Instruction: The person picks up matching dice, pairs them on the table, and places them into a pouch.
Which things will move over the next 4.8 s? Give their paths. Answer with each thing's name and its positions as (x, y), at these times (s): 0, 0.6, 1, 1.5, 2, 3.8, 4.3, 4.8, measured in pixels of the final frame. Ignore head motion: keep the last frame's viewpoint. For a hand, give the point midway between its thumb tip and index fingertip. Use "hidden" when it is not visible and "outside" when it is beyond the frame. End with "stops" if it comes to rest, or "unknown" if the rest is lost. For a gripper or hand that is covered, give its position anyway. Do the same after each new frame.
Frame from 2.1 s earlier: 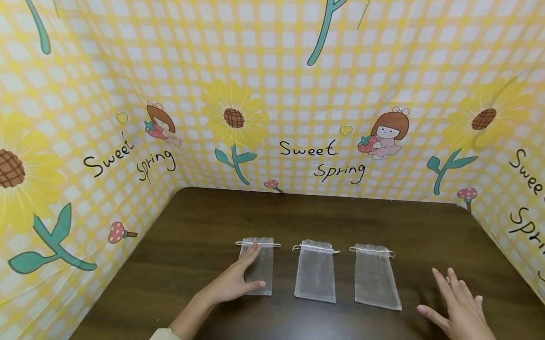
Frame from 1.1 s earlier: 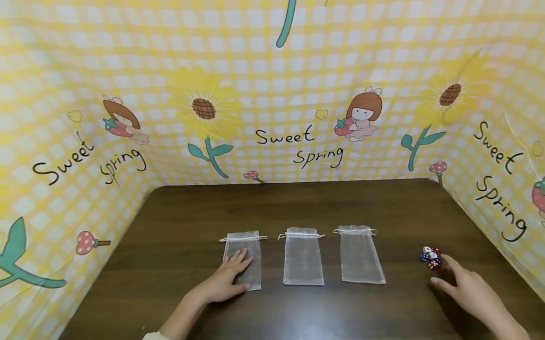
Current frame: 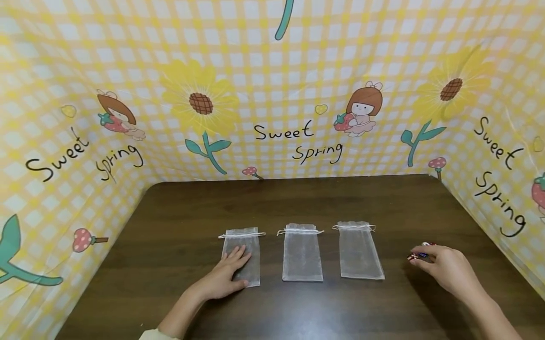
red die with white pips: (411, 258) (339, 274) (323, 291) (321, 306) stops
right hand: (398, 257) (326, 274) (311, 291) (309, 305) (334, 265) (425, 242) (424, 245) (424, 240)

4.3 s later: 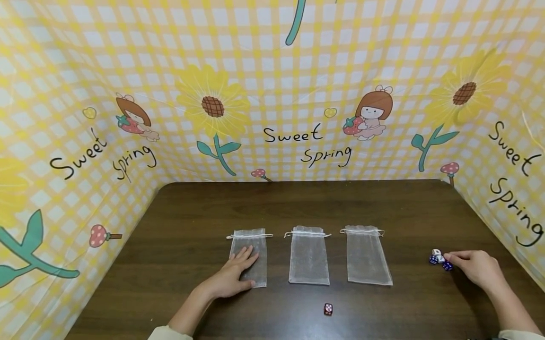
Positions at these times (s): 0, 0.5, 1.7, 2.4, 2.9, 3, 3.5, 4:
red die with white pips: (445, 255) (444, 252) (364, 277) (339, 309) stops
right hand: (434, 251) (434, 246) (351, 275) (328, 308) (328, 310) (328, 310) (327, 304) (331, 293)

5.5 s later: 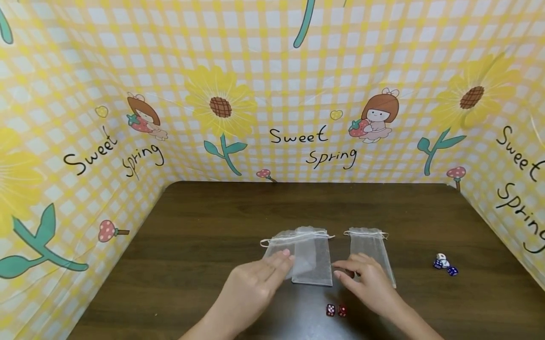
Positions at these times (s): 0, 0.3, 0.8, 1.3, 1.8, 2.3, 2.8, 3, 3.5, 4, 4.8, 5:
sheer white drawstring pouch: (291, 257) (306, 273) (315, 282) (327, 266) (322, 273) (320, 285) (307, 277) (298, 270) (291, 263) stops
red die with white pips: (343, 310) (343, 310) (343, 310) (343, 310) (343, 310) (343, 310) (343, 310) (343, 310) (343, 310) (342, 308) (348, 284) (354, 266)
left hand: (279, 262) (297, 289) (310, 308) (278, 260) (285, 252) (298, 272) (289, 265) (283, 260) stops
right hand: (323, 268) (329, 260) (322, 269) (339, 262) (330, 273) (324, 284) (326, 273) (331, 272) (332, 289) (328, 304) (337, 282) (343, 267)

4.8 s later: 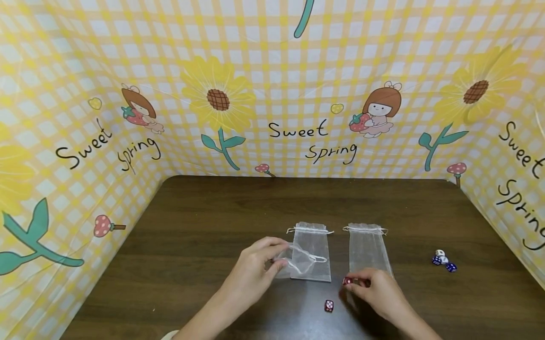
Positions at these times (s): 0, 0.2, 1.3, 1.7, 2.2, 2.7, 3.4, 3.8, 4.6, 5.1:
sheer white drawstring pouch: (294, 263) (292, 263) (299, 271) (298, 268) (291, 264) (291, 265) (295, 268) (298, 270) (302, 273) (307, 276)
red die with white pips: (329, 306) (329, 306) (329, 306) (329, 306) (329, 306) (329, 305) (338, 283) (347, 260) (352, 246) (338, 248)
red die with white pips: (347, 281) (354, 264) (307, 268) (295, 272) (282, 277) (286, 280) (287, 282) (291, 285) (294, 289) (299, 292)
left hand: (280, 254) (279, 255) (286, 260) (283, 259) (277, 251) (277, 251) (282, 255) (285, 256) (290, 259) (296, 260)
right hand: (336, 279) (342, 264) (296, 266) (304, 261) (319, 275) (316, 302) (326, 281) (335, 258) (340, 246) (327, 249)

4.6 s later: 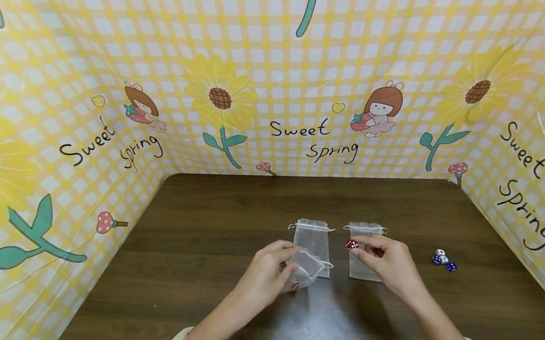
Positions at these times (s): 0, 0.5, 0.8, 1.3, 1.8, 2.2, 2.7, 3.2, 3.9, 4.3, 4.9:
sheer white drawstring pouch: (302, 270) (307, 274) (308, 274) (308, 275) (309, 273) (312, 274) (311, 273) (313, 274) (314, 278) (317, 270) (319, 264)
red die with white pips: (352, 245) (339, 246) (325, 256) (317, 261) (305, 283) (310, 289) (306, 285) (308, 287) (319, 293) (326, 281) (329, 279)
red die with white pips: (295, 285) (299, 289) (301, 288) (302, 288) (297, 287) (302, 291) (298, 286) (301, 286) (311, 292) (317, 280) (320, 275)
left hand: (290, 257) (296, 258) (298, 258) (298, 258) (300, 258) (299, 256) (301, 259) (304, 261) (295, 253) (290, 261) (280, 252)
right hand: (340, 244) (328, 247) (314, 257) (305, 262) (310, 259) (322, 255) (327, 267) (324, 267) (337, 259) (343, 252) (357, 243)

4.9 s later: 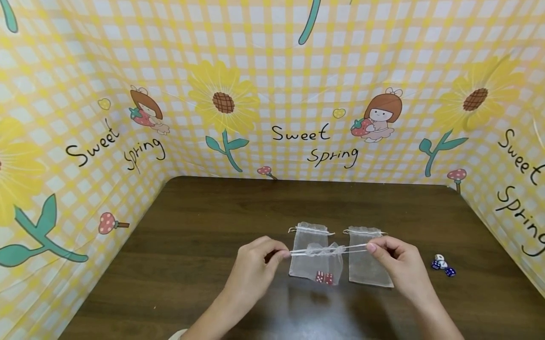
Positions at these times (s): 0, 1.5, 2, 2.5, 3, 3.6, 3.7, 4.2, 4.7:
sheer white drawstring pouch: (319, 265) (310, 257) (308, 257) (310, 256) (307, 254) (267, 264) (260, 264) (250, 257) (251, 249)
red die with white pips: (329, 279) (320, 265) (319, 265) (319, 265) (317, 262) (275, 273) (269, 274) (262, 270) (264, 267)
red die with white pips: (320, 277) (312, 263) (309, 264) (311, 264) (308, 262) (267, 273) (261, 274) (254, 271) (255, 268)
left hand: (280, 254) (256, 239) (252, 240) (253, 240) (251, 243) (212, 254) (206, 254) (194, 240) (206, 227)
right hand: (357, 245) (366, 239) (363, 237) (365, 233) (360, 230) (313, 238) (306, 240) (286, 234) (281, 225)

